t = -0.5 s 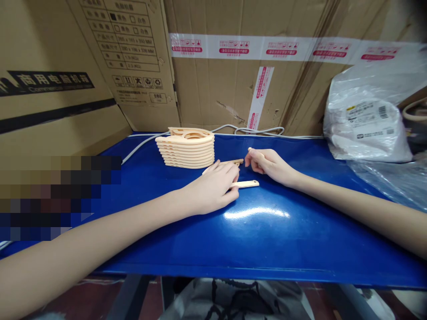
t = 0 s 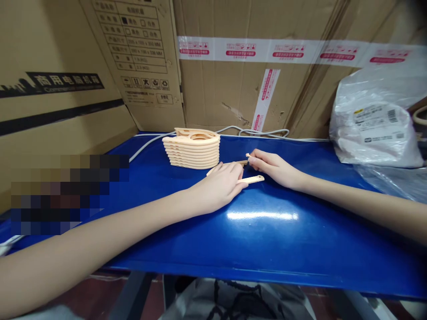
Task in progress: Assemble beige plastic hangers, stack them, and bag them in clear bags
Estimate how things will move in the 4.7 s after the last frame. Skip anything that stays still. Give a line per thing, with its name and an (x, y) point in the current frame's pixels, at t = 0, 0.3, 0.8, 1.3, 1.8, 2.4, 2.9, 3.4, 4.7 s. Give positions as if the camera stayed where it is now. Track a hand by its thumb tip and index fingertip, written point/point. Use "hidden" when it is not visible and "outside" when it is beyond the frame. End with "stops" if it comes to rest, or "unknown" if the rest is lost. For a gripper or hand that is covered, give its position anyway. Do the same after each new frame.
beige folding plastic hanger: (235, 177) (234, 173) (236, 169) (239, 171) (239, 171) (239, 170) (239, 172) (240, 173) (247, 191)
beige plastic hanger hook: (250, 156) (257, 164) (265, 165) (265, 167) (265, 168) (264, 167) (264, 173) (264, 173) (282, 198)
left hand: (249, 182)/(241, 186) (244, 176)/(240, 177) (245, 173)/(241, 176) (246, 175)/(247, 179) (246, 177)/(248, 179) (246, 174)/(245, 180) (245, 178)/(248, 177) (246, 178)/(248, 178) (252, 181)/(252, 192)
right hand: (249, 157)/(254, 167) (259, 162)/(265, 177) (253, 170)/(260, 171) (255, 172)/(267, 178) (255, 174)/(263, 182) (254, 171)/(264, 181) (255, 175)/(266, 183) (258, 176)/(269, 180) (268, 206)/(283, 200)

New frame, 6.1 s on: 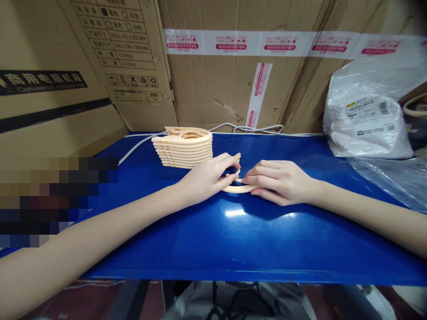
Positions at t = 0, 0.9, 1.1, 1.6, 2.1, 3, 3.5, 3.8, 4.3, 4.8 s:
beige folding plastic hanger: (234, 182) (232, 180) (232, 181) (234, 181) (233, 181) (245, 184) (246, 183) (244, 169) stops
left hand: (235, 175)/(241, 172) (235, 175)/(238, 174) (233, 173)/(238, 173) (228, 167)/(238, 171) (225, 171)/(239, 173) (245, 201)/(246, 161) (249, 206)/(237, 172) (248, 190)/(234, 159) (246, 197)/(238, 159) (242, 192)/(240, 159)
right hand: (253, 193)/(245, 186) (253, 189)/(246, 189) (252, 192)/(248, 190) (248, 192)/(245, 178) (247, 191)/(244, 174) (250, 185)/(241, 162) (252, 167)/(250, 170) (254, 161)/(263, 174) stops

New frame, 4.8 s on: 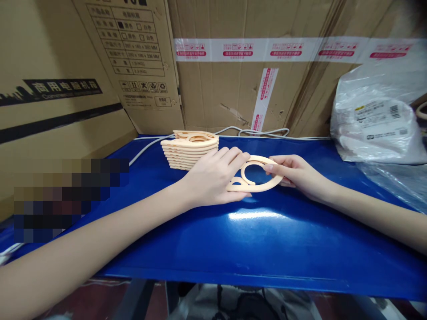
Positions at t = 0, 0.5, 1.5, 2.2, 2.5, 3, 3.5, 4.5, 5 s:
beige folding plastic hanger: (252, 173) (259, 166) (190, 130) (192, 132) stops
clear plastic bag: hidden hidden hidden hidden hidden hidden hidden (411, 188) (332, 195)
left hand: (250, 196)/(248, 163) (254, 192)/(258, 152) (188, 140)/(192, 121) (189, 143)/(195, 123) (188, 144)/(196, 125) (186, 142)/(194, 119) (231, 142)/(235, 132) (254, 208)/(260, 189) (252, 185)/(254, 153)
right hand: (262, 167)/(268, 177) (273, 152)/(267, 164) (259, 177)/(252, 169) (259, 176)/(252, 169) (260, 176)/(252, 169) (260, 176)/(252, 169) (260, 174)/(254, 166) (379, 171)/(374, 172) (292, 147)/(282, 147)

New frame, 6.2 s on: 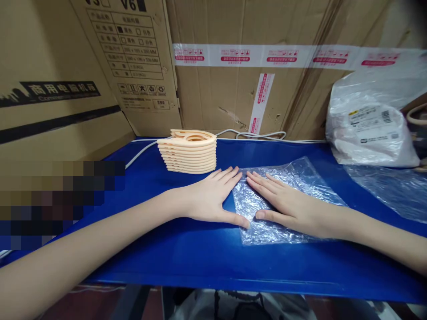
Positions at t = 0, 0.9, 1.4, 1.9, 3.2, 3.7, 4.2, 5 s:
clear plastic bag: (287, 201) (275, 204) (273, 197) (273, 201) (296, 215) (267, 195) (265, 187) (262, 194)
left hand: (252, 229)/(243, 173) (228, 232)/(229, 177) (230, 237)/(232, 174) (230, 237)/(233, 173) (230, 245)/(242, 176) (210, 149)/(217, 114) (189, 151)/(193, 122) (191, 145)/(193, 113)
right hand: (258, 216)/(245, 177) (292, 187)/(307, 190) (295, 198)/(263, 167) (268, 220)/(246, 179) (331, 234)/(275, 188) (288, 207)/(262, 177) (288, 198)/(276, 176) (304, 158)/(290, 156)

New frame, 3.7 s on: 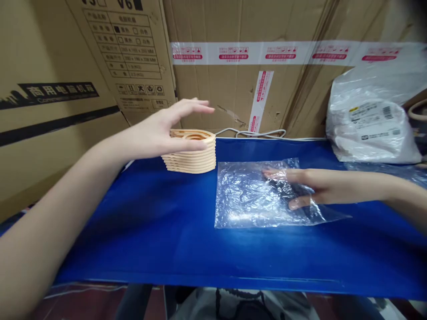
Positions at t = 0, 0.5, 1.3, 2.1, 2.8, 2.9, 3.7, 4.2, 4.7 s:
beige folding plastic hanger: (191, 136) (191, 137) (191, 133) (266, 190) (323, 179) (329, 178) (261, 178) (246, 173) (242, 173)
left hand: (209, 148)/(215, 113) (188, 151)/(192, 122) (190, 144)/(192, 113) (271, 223)/(267, 163) (241, 226)/(246, 179) (243, 228)/(246, 183) (256, 224)/(269, 221) stops
right hand: (289, 206)/(262, 176) (288, 196)/(276, 175) (303, 156)/(290, 154) (271, 219)/(263, 161) unknown

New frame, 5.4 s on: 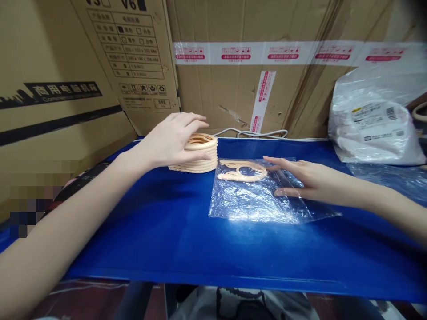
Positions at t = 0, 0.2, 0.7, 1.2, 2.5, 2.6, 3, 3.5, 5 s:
beige folding plastic hanger: (193, 141) (193, 141) (192, 137) (249, 193) (259, 177) (259, 177) (261, 181) (260, 178) (297, 189)
left hand: (213, 154)/(209, 128) (206, 155)/(203, 133) (207, 149)/(196, 131) (268, 233)/(249, 173) (246, 195)/(255, 160) (246, 195)/(256, 159) (246, 198)/(256, 163) (244, 196)/(255, 162) (235, 221)/(240, 173)
right hand: (277, 192)/(263, 158) (276, 192)/(262, 158) (275, 189)/(261, 162) (279, 195)/(263, 165) (281, 170)/(271, 154) (281, 174)/(272, 153) (279, 176)/(270, 157) (281, 173)/(272, 155) (312, 203)/(282, 160)

